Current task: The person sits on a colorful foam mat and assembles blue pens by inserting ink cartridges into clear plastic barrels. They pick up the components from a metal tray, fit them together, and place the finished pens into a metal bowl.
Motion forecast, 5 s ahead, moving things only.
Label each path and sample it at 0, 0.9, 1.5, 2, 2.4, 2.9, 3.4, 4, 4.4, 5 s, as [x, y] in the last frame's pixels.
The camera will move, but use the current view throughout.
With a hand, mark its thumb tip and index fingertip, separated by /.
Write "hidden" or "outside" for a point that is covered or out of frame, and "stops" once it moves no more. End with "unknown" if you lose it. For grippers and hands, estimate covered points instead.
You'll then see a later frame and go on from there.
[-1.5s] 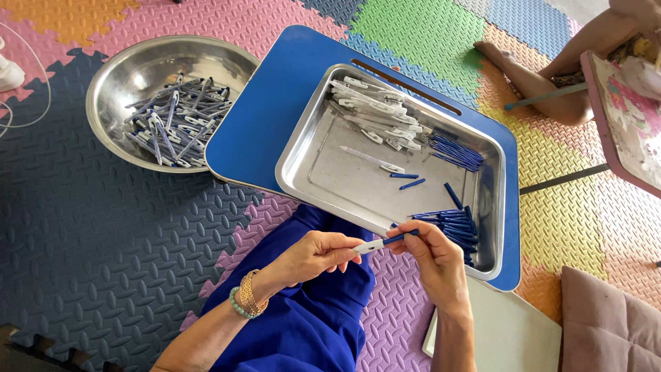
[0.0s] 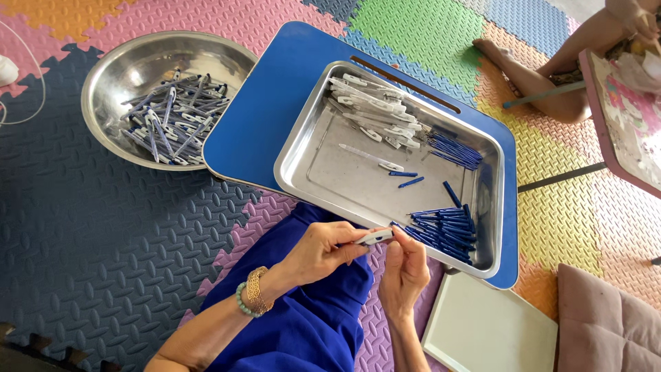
clear pen barrel with white clip: [368, 240] [381, 251] [379, 256] [378, 258] [382, 253] [380, 253] [379, 249] stops
blue ink cartridge: [393, 234] [408, 243] [406, 249] [405, 250] [404, 246] [416, 245] [414, 242] [412, 241] [409, 240] [427, 243]
left hand: [365, 250]/[378, 232] [372, 253]/[389, 249] [372, 255]/[386, 266] [371, 258]/[383, 262] [374, 252]/[386, 262] [374, 253]/[375, 273] [372, 249]/[384, 249] [371, 245]/[371, 257] [374, 250]/[383, 237] [371, 246]/[376, 254]
right hand: [396, 244]/[394, 231] [417, 245]/[412, 237] [418, 241]/[413, 244] [418, 240]/[419, 245] [407, 251]/[406, 245] [433, 245]/[422, 238] [425, 238]/[426, 230] [430, 237]/[430, 233] [420, 234]/[425, 236] [460, 239]/[457, 239]

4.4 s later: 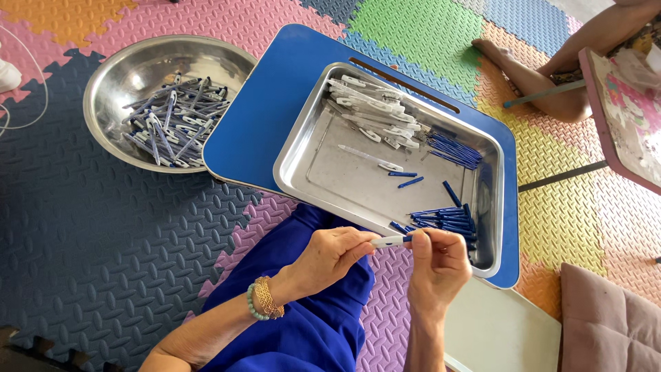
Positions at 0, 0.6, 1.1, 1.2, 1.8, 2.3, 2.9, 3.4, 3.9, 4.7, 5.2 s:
blue ink cartridge: [408, 239] [425, 241] [422, 239] [421, 240] [407, 245] [403, 243] [406, 246] [403, 250] [406, 246] [424, 251] [423, 250]
left hand: [372, 249]/[381, 235] [370, 245]/[375, 252] [367, 245]/[371, 253] [367, 248]/[376, 246] [373, 260]/[378, 243] [379, 257]/[387, 242] [382, 261]/[390, 243] [378, 262]/[385, 248] [383, 258]/[391, 246] [377, 260]/[389, 244] [378, 264]/[391, 246]
right hand: [419, 232]/[423, 234] [458, 236]/[456, 236] [447, 237]/[449, 227] [445, 237]/[446, 228] [416, 244]/[420, 239] [407, 257]/[407, 246] [412, 244]/[411, 239] [408, 246]/[402, 244] [409, 253]/[407, 248] [455, 249]/[452, 254] [439, 254]/[432, 240]

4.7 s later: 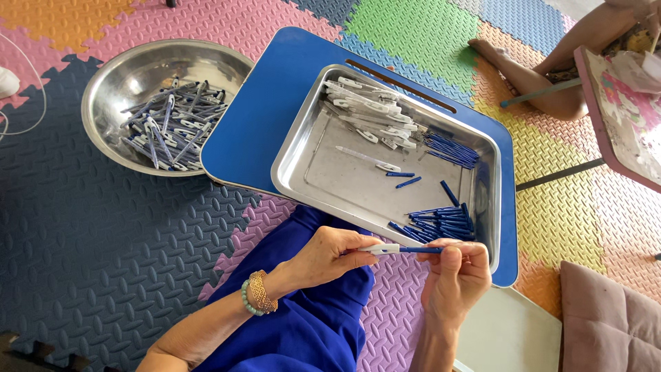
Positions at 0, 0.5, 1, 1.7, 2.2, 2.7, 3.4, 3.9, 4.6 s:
right hand: [453, 248]/[449, 253] [436, 253]/[430, 240] [427, 249]/[431, 246] [431, 248]/[431, 251] [429, 247]/[432, 252] [443, 244]/[447, 261] [446, 237]/[436, 247] [435, 239]/[430, 247] [419, 246]/[424, 244]

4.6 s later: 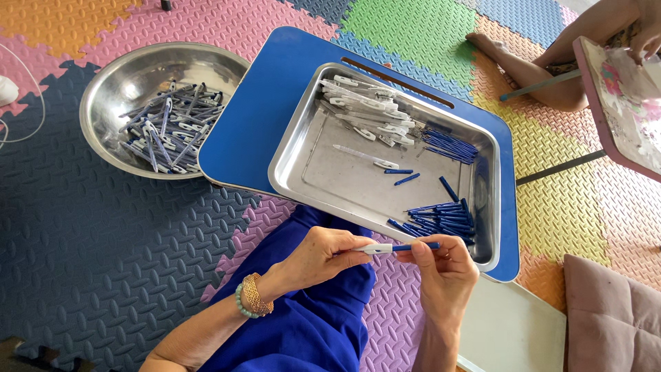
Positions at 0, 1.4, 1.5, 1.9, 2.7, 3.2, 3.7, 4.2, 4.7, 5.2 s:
blue ink cartridge: [414, 247] [406, 246] [401, 246] [393, 244] [402, 249] [396, 252] stops
right hand: [416, 242]/[421, 240] [406, 244]/[419, 237] [399, 248]/[406, 237] [395, 248]/[389, 237] [418, 246]/[416, 246] [400, 249]/[389, 244] [399, 247]/[392, 251] [400, 249]/[399, 251] [402, 247]/[398, 249] [403, 247]/[392, 253]

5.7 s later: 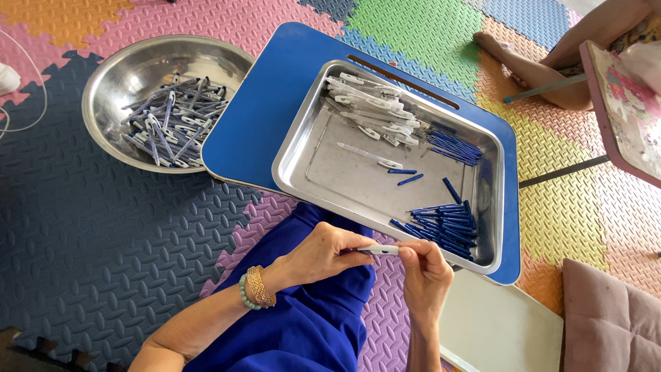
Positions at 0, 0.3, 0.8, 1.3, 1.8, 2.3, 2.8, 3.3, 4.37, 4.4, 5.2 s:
clear pen barrel with white clip: [374, 249] [372, 243] [374, 248] [367, 249] [369, 251] [367, 261] [365, 251] [364, 253] [368, 254] [368, 254] [355, 253]
blue ink cartridge: [399, 250] [401, 242] [402, 249] [421, 251] [419, 255] [416, 253] [421, 253] [409, 254] [406, 255] [406, 255] [359, 250]
right hand: [403, 245]/[401, 251] [408, 249]/[409, 241] [409, 245]/[401, 246] [455, 247]/[444, 254] [452, 252]/[440, 251] [447, 252]/[425, 250] [434, 253]/[429, 246] [417, 252]/[413, 244] [413, 255]/[415, 247] [414, 254]/[421, 245] [403, 262]/[396, 250]

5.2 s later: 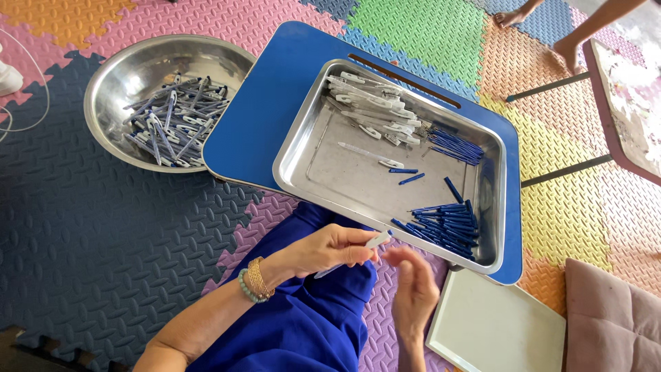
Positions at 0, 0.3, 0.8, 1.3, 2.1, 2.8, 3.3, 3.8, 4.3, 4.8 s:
clear pen barrel with white clip: [357, 252] [351, 246] [334, 256] [336, 263] [327, 263] [179, 183] [170, 117] [175, 110] stops
blue ink cartridge: [362, 249] [354, 244] [337, 253] [339, 259] [329, 261] [179, 183] [170, 117] [175, 110] stops
blue ink cartridge: [453, 190] [453, 190] [453, 190] [453, 190] [453, 190] [453, 190] [453, 190] [453, 190] [453, 178] [426, 183]
left hand: [369, 255]/[389, 242] [362, 245]/[375, 244] [347, 242]/[364, 239] [351, 258]/[365, 258] [344, 251]/[362, 234] [178, 161]/[197, 157] [167, 122]/[141, 125] [316, 129]/[319, 123] [396, 172]/[398, 173] [377, 180]/[376, 182]
right hand: [405, 262]/[399, 249] [361, 263]/[356, 257] [361, 266]/[365, 254] [357, 255]/[364, 240] [365, 254]/[364, 239] [349, 267]/[346, 264] [347, 270]/[344, 267] [452, 192]/[455, 193] [443, 166]/[445, 156] [432, 185]/[430, 186]

